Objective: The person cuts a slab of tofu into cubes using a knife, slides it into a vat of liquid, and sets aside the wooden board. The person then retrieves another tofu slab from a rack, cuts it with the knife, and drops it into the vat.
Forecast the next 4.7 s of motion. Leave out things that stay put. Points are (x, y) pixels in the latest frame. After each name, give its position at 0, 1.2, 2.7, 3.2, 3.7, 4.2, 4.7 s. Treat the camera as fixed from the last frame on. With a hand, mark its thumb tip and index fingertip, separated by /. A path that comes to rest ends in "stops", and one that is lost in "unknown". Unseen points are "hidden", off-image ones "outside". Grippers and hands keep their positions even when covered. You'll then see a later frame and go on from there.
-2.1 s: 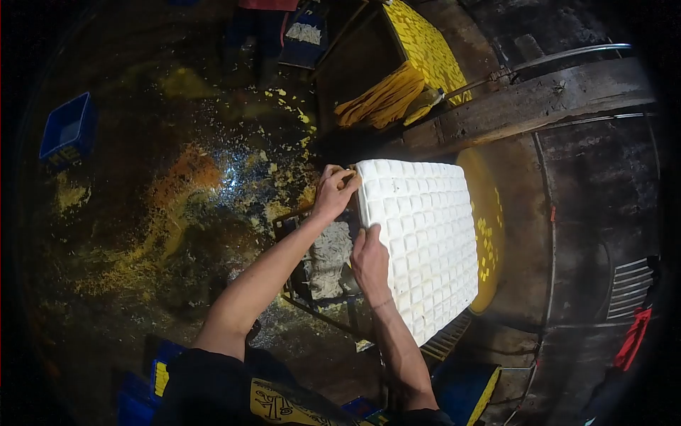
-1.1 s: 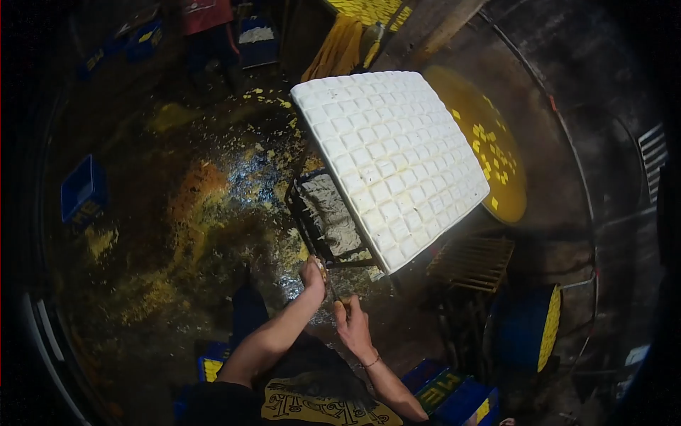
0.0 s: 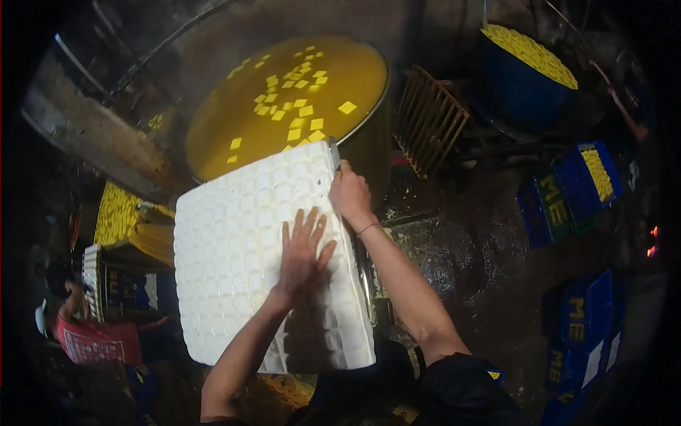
black-handled knife: (336, 161) (376, 304) (263, 386) (157, 255) (165, 217) (167, 287) (191, 370)
left hand: (329, 245)/(323, 218) (367, 262)/(369, 255) (243, 346)/(248, 342) (169, 241)/(177, 233) (175, 210)/(183, 199) (166, 249)/(171, 250) (194, 337)/(204, 338)
right hand: (340, 176)/(343, 167) (380, 329)/(385, 303) (264, 409)/(274, 394) (158, 265)/(161, 259) (165, 227)/(167, 224) (165, 296)/(167, 292) (190, 377)/(192, 374)

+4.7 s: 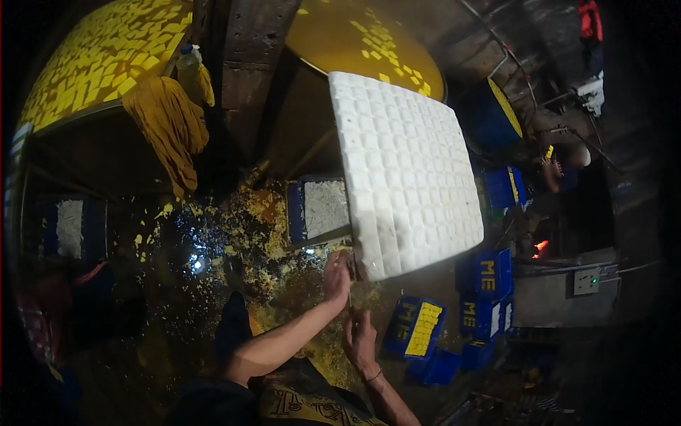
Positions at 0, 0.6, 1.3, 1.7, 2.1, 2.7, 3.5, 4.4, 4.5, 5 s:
black-handled knife: (352, 306) (431, 375) (505, 256) (476, 135) (468, 130) (509, 271) (470, 164) (453, 119) (447, 117) (476, 253)
left hand: (344, 254)/(346, 254) (432, 339)/(427, 317) (486, 244)/(476, 236) (446, 218)/(441, 192) (420, 220)/(412, 199) (354, 240)/(337, 238) (359, 249)/(338, 235) (315, 314)/(294, 307) (313, 345)/(294, 342) (317, 335)/(308, 323)
right hand: (349, 319)/(354, 312) (428, 389)/(431, 382) (508, 269)/(508, 255) (474, 140)/(478, 133) (465, 138)/(469, 131) (502, 274)/(505, 262) (469, 170)/(472, 162) (450, 125)/(455, 118) (444, 122)/(449, 117) (475, 266)/(481, 253)

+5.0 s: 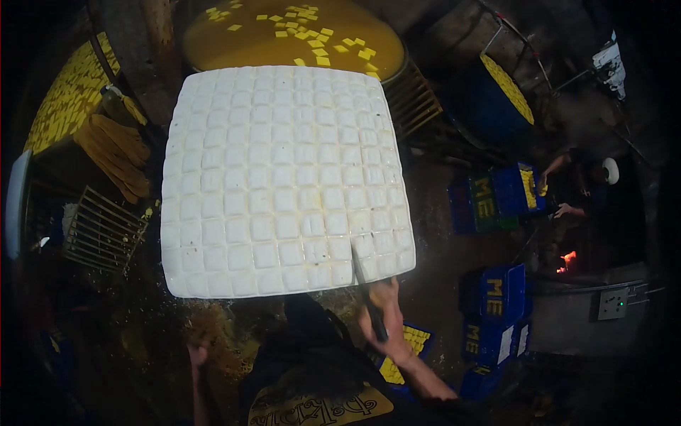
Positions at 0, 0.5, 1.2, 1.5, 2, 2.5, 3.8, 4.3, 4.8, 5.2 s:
black-handled knife: (366, 292) (328, 112) (338, 280) (358, 293) (293, 84) (321, 328) (294, 344) (248, 88) (244, 219) (268, 309)
left hand: (204, 343)/(200, 329) (189, 329)/(179, 319) (207, 334)/(197, 322) (192, 309)/(184, 301) (196, 365)/(191, 361) (176, 301)/(175, 294) (183, 344)/(179, 332) (170, 341)/(165, 335) (179, 346)/(181, 336) (170, 314)/(168, 310)
right hand: (363, 312)/(373, 293) (325, 126)/(330, 110) (335, 299)/(344, 277) (356, 322)/(370, 293) (287, 93)/(292, 83) (321, 349)/(327, 331) (296, 359)/(303, 337) (245, 98)/(250, 86) (243, 234)/(247, 214) (264, 329)/(275, 304)

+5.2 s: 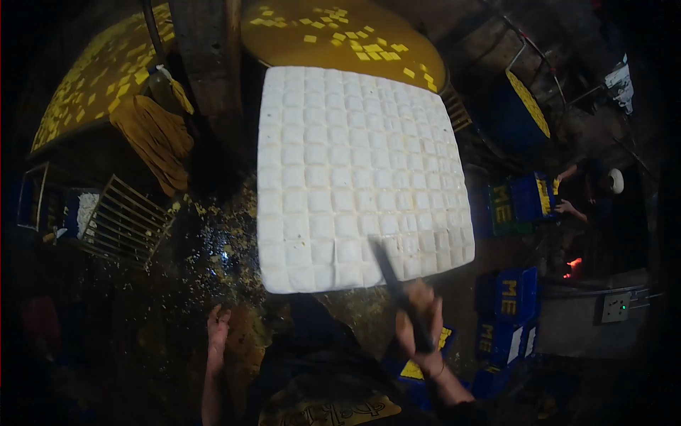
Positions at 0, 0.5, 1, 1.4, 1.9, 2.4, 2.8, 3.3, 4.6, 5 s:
black-handled knife: (399, 293) (327, 87) (357, 333) (321, 113) (305, 168) (343, 274) (281, 81) (292, 305) (486, 335) (470, 299)
left hand: (228, 313)/(222, 309) (221, 356)/(215, 350) (225, 329)/(222, 320) (208, 316)/(200, 311) (214, 340)/(209, 333) (208, 311)/(204, 305) (192, 338)/(193, 328) (232, 283)/(227, 268) (453, 364)/(434, 365) (432, 345)/(414, 360)
right hand: (394, 312)/(406, 288) (322, 97)/(328, 87) (355, 347)/(364, 327) (318, 129)/(325, 114) (301, 184)/(308, 166) (334, 290)/(345, 266) (277, 89)/(284, 79) (292, 317)/(297, 299) (492, 332)/(480, 332) (472, 302)/(459, 309)

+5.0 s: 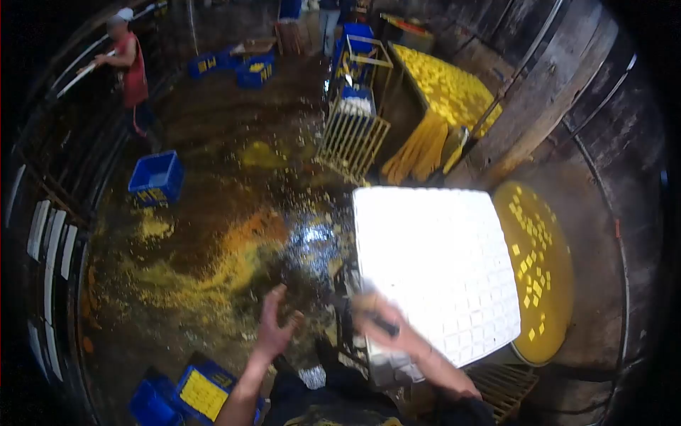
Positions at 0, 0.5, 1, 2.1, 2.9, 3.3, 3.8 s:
black-handled knife: (367, 315) (378, 212) (400, 382) (414, 324) (420, 224) (433, 316) (475, 348)
left hand: (295, 317)/(283, 296) (279, 406)/(262, 399) (381, 397)/(375, 365) outside/(270, 425) (291, 422)/(283, 420) (305, 397)/(296, 392) (411, 383)/(399, 368)
right hand: (363, 320)/(358, 303) (373, 218)/(379, 211) (396, 395)/(405, 382) (407, 335)/(416, 323) (416, 231)/(422, 222) (429, 327)/(435, 315) (470, 361)/(475, 346)

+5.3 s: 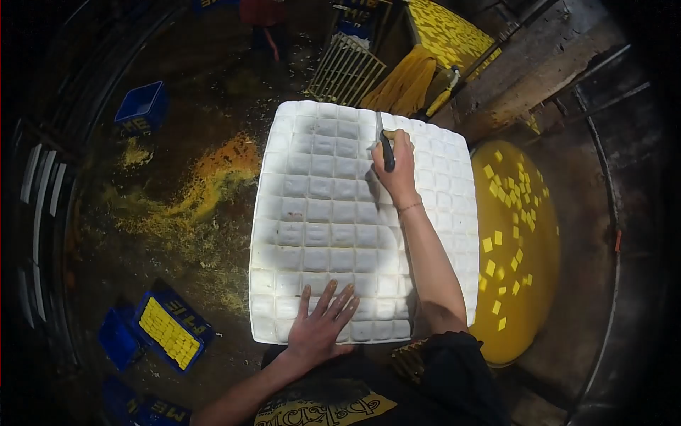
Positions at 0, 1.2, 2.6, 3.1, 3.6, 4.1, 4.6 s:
black-handled knife: (384, 142) (406, 146) (430, 193) (437, 381) (445, 154) (439, 359) (476, 185)
left hand: (350, 349)/(355, 300) (374, 346)/(377, 301) (393, 347)/(398, 301) (400, 349)/(401, 304) (413, 345)/(421, 299) (420, 346)/(420, 302) (430, 342)/(437, 300)
right hand: (379, 150)/(386, 140) (401, 154)/(408, 146) (424, 205)/(431, 197) (435, 389)/(446, 378) (440, 160)/(446, 153) (433, 367)/(445, 356) (472, 194)/(478, 186)

